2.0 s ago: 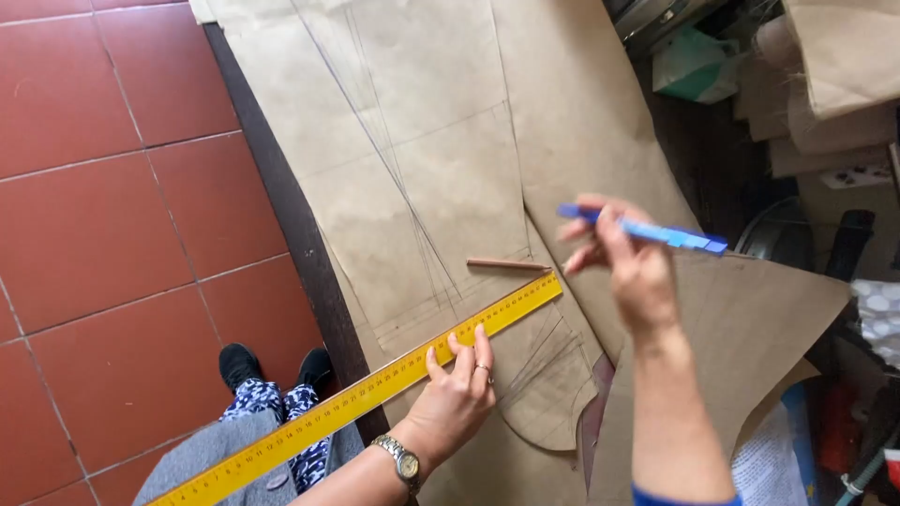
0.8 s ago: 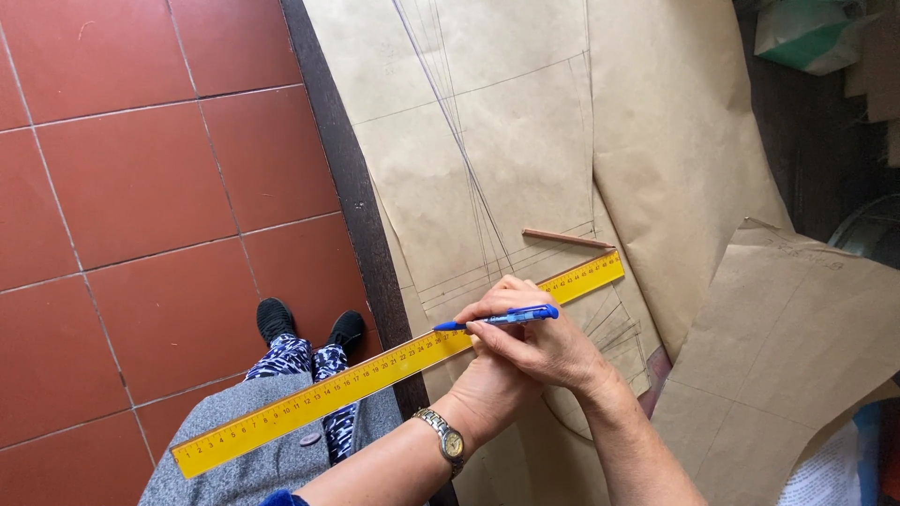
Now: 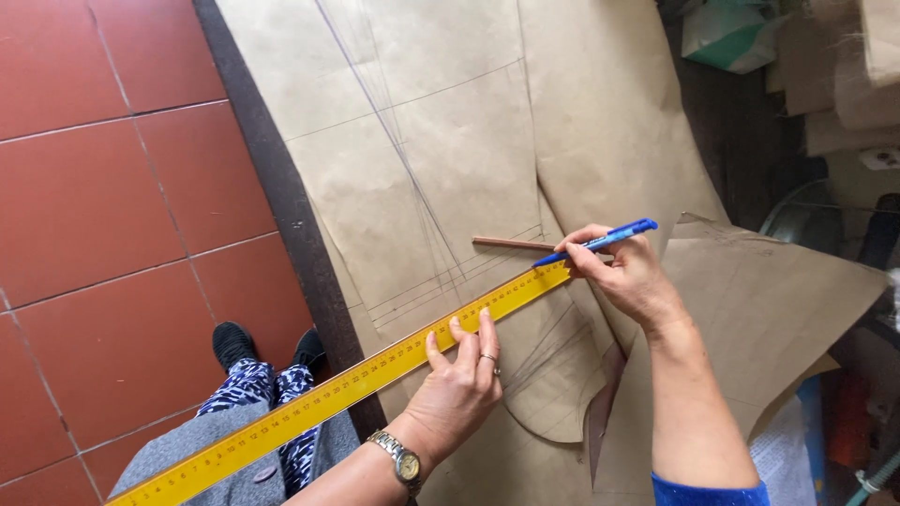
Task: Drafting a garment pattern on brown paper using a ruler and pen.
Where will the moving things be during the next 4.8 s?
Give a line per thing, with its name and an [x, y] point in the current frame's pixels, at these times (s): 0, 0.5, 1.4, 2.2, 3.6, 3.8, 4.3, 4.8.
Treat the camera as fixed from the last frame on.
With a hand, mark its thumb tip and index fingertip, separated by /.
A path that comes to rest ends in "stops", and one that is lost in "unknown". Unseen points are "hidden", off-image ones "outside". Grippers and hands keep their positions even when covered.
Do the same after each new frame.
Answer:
yellow ruler: [346, 391] [350, 388] [349, 388] [357, 382] [351, 388] [349, 388] [353, 389] [383, 436]
blue pen: [596, 243] [605, 239] [602, 237] [440, 316] [606, 231] [593, 237] [454, 328] [610, 489]
left hand: [476, 363]/[483, 328] [482, 364]/[482, 330] [478, 362]/[484, 328] [475, 372]/[479, 350] [477, 364]/[481, 331] [479, 367]/[479, 330] [444, 389]/[468, 357] [269, 470]/[312, 412]
right hand: [567, 247]/[559, 251] [572, 240]/[570, 248] [566, 241]/[569, 248] [409, 331]/[406, 330] [572, 237]/[572, 246] [560, 245]/[559, 251] [410, 336]/[396, 330] [565, 473]/[589, 440]

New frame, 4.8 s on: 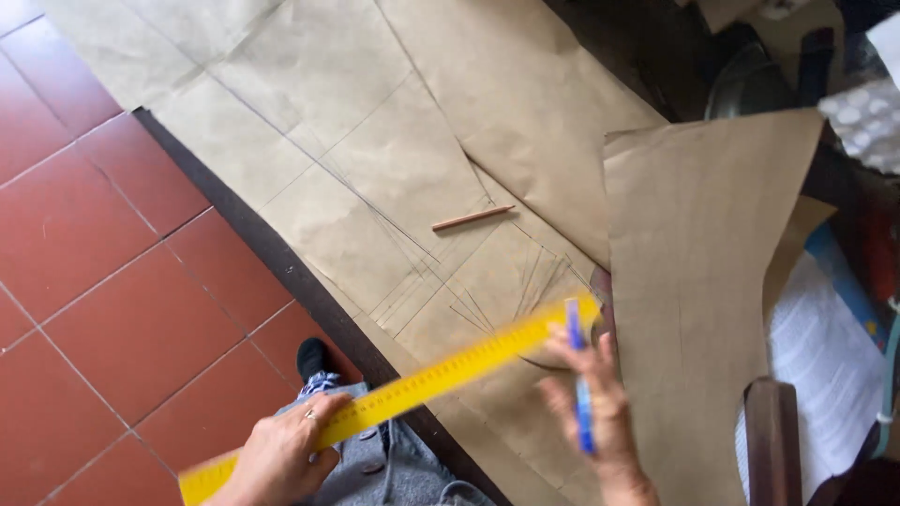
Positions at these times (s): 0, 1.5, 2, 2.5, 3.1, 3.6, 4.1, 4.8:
yellow ruler: [397, 398] [676, 474] [672, 495] [660, 469] [650, 340] [653, 251] [436, 249] [406, 174]
blue pen: [579, 377] outside outside outside [510, 447] [594, 315] [472, 336] [421, 245]
brown wooden pencil: [472, 218] [395, 30] outside outside hidden hidden hidden [389, 217]
long brown paper pattern piece with dart lines: [337, 176] [337, 176] [337, 176] [339, 180] outside hidden hidden [349, 13]
left hand: [329, 453]/[346, 401] [375, 36]/[367, 30] unknown
right hand: [545, 379]/[548, 344] [540, 503]/outside outside [514, 497]/[525, 502] [510, 400]/[524, 402] [582, 274]/[605, 284] [442, 318]/[474, 301] [408, 227]/[434, 209]

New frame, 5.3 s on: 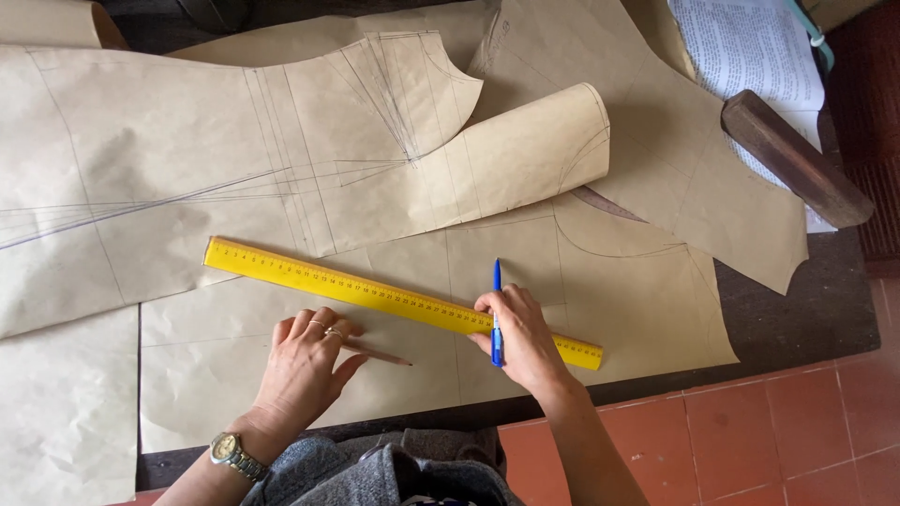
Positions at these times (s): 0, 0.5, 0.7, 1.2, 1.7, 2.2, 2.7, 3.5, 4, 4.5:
yellow ruler: [404, 304] [243, 172] [186, 277] [223, 255] [222, 229] [230, 231] [234, 230] [242, 230] stops
blue pen: [496, 313] [440, 342] [531, 304] [589, 277] [531, 245] [525, 250] [521, 251] [526, 258] stops
left hand: [363, 357]/[357, 332] [329, 266]/[344, 258] [142, 182]/[159, 140] [316, 247]/[294, 242] [323, 226]/[292, 227] stops
right hand: [472, 338]/[479, 313] [406, 343]/[416, 330] [512, 300]/[502, 282] [585, 258]/[562, 248] [506, 236]/[506, 232] [499, 236]/[498, 232] [495, 239]/[495, 232] [499, 246]/[496, 241] stops

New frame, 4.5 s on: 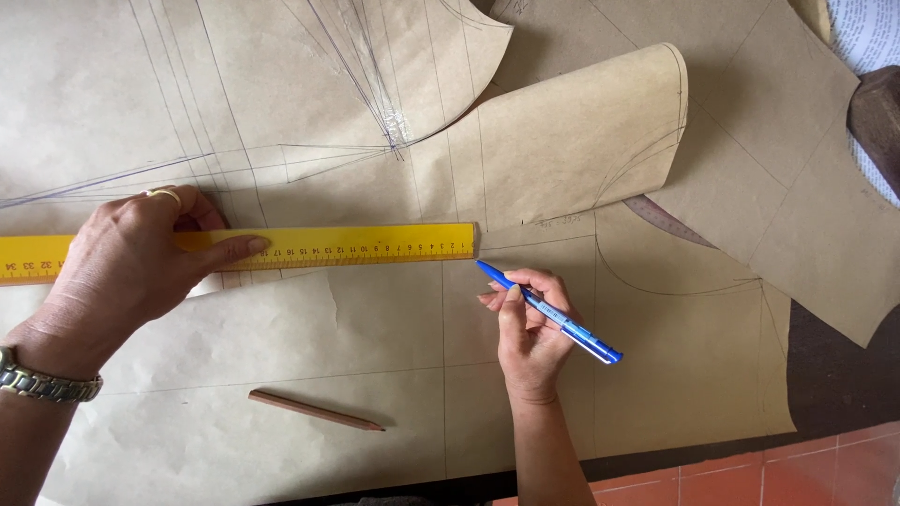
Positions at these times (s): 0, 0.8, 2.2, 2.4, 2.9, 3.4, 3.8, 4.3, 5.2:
yellow ruler: [129, 254] [137, 255] [128, 452] [139, 497] outside outside outside outside outside
blue pen: [548, 311] [547, 311] [594, 493] outside outside stops
left hand: [258, 245]/[211, 252] [260, 244]/[211, 254] [251, 430]/[208, 420] [261, 472]/[219, 465] [269, 481]/[226, 483] [272, 480]/[223, 491] [275, 478]/[224, 486] stops
right hand: [511, 288]/[506, 279] [507, 286]/[505, 277] [565, 460]/[558, 445] [540, 493]/[535, 475] outside/[518, 491] stops

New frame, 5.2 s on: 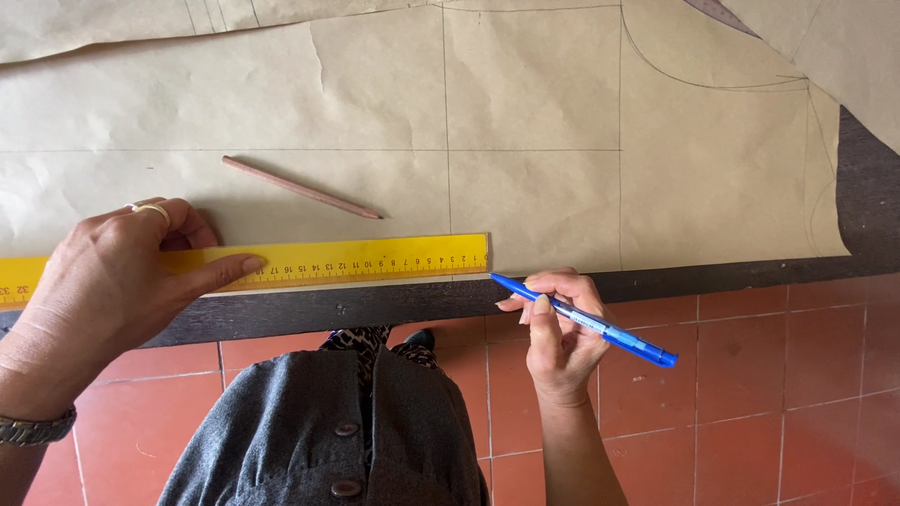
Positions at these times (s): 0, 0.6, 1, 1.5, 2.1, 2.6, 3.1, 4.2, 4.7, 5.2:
yellow ruler: [129, 275] [133, 275] [138, 275] [139, 274] [109, 100] outside [476, 373] [508, 303] [512, 295] [514, 323]
blue pen: [584, 319] [584, 320] [581, 319] [580, 319] [645, 277] [433, 217] [602, 49] outside stops
left hand: [251, 262]/[193, 270] [253, 261]/[197, 272] [252, 263]/[197, 272] [252, 262]/[198, 272] [107, 153]/[115, 160] outside [503, 380]/[454, 333] [539, 293]/[496, 277] [531, 293]/[491, 274] [533, 301]/[496, 283]
right hand: [540, 298]/[533, 289] [541, 299]/[534, 289] [536, 298]/[530, 289] [536, 299]/[530, 288] [608, 249]/[596, 214] [382, 227]/[362, 143] [594, 83]/[545, 58] [539, 37]/outside [531, 42]/[513, 7] [536, 36]/outside

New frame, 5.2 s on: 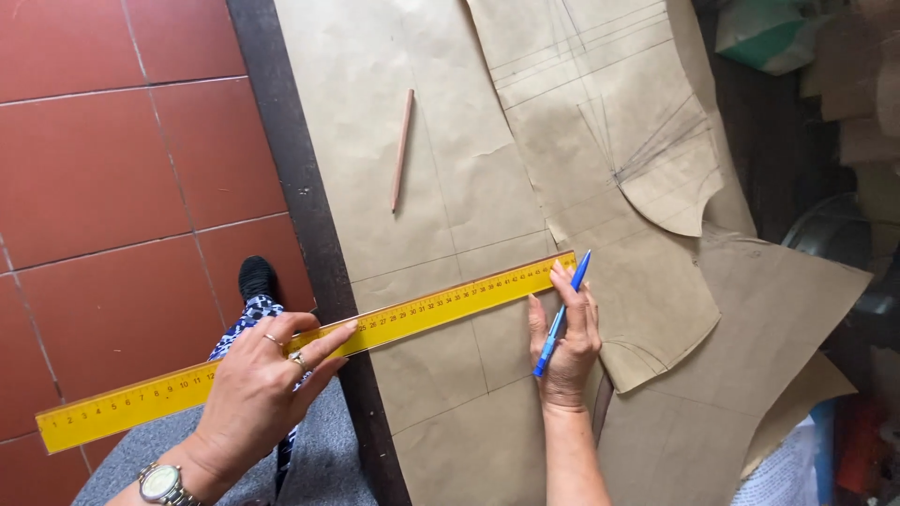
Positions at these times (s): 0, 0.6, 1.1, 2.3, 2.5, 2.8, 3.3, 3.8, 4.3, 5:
yellow ruler: [316, 349] [318, 346] [321, 343] [339, 344] [339, 344] [331, 347] [315, 349] [323, 348] [336, 336] [339, 335]
blue pen: [562, 313] [565, 312] [565, 309] [565, 314] [565, 314] [562, 315] [561, 314] [567, 316] [433, 293] [453, 278]
left hand: [339, 361]/[350, 321] [342, 360]/[354, 321] [344, 356]/[355, 317] [346, 360]/[358, 322] [346, 358]/[358, 322] [345, 354]/[357, 324] [405, 373]/[410, 358] [474, 351]/[478, 327] [469, 350]/[496, 318] [468, 342]/[486, 315]
right hand: [536, 297]/[553, 277] [537, 296]/[558, 274] [537, 292]/[556, 270] [539, 296]/[554, 280] [538, 296]/[553, 279] [535, 296]/[550, 279] [532, 296]/[547, 277] [556, 297]/[556, 277] [395, 302]/[380, 293] [418, 289]/[411, 287]

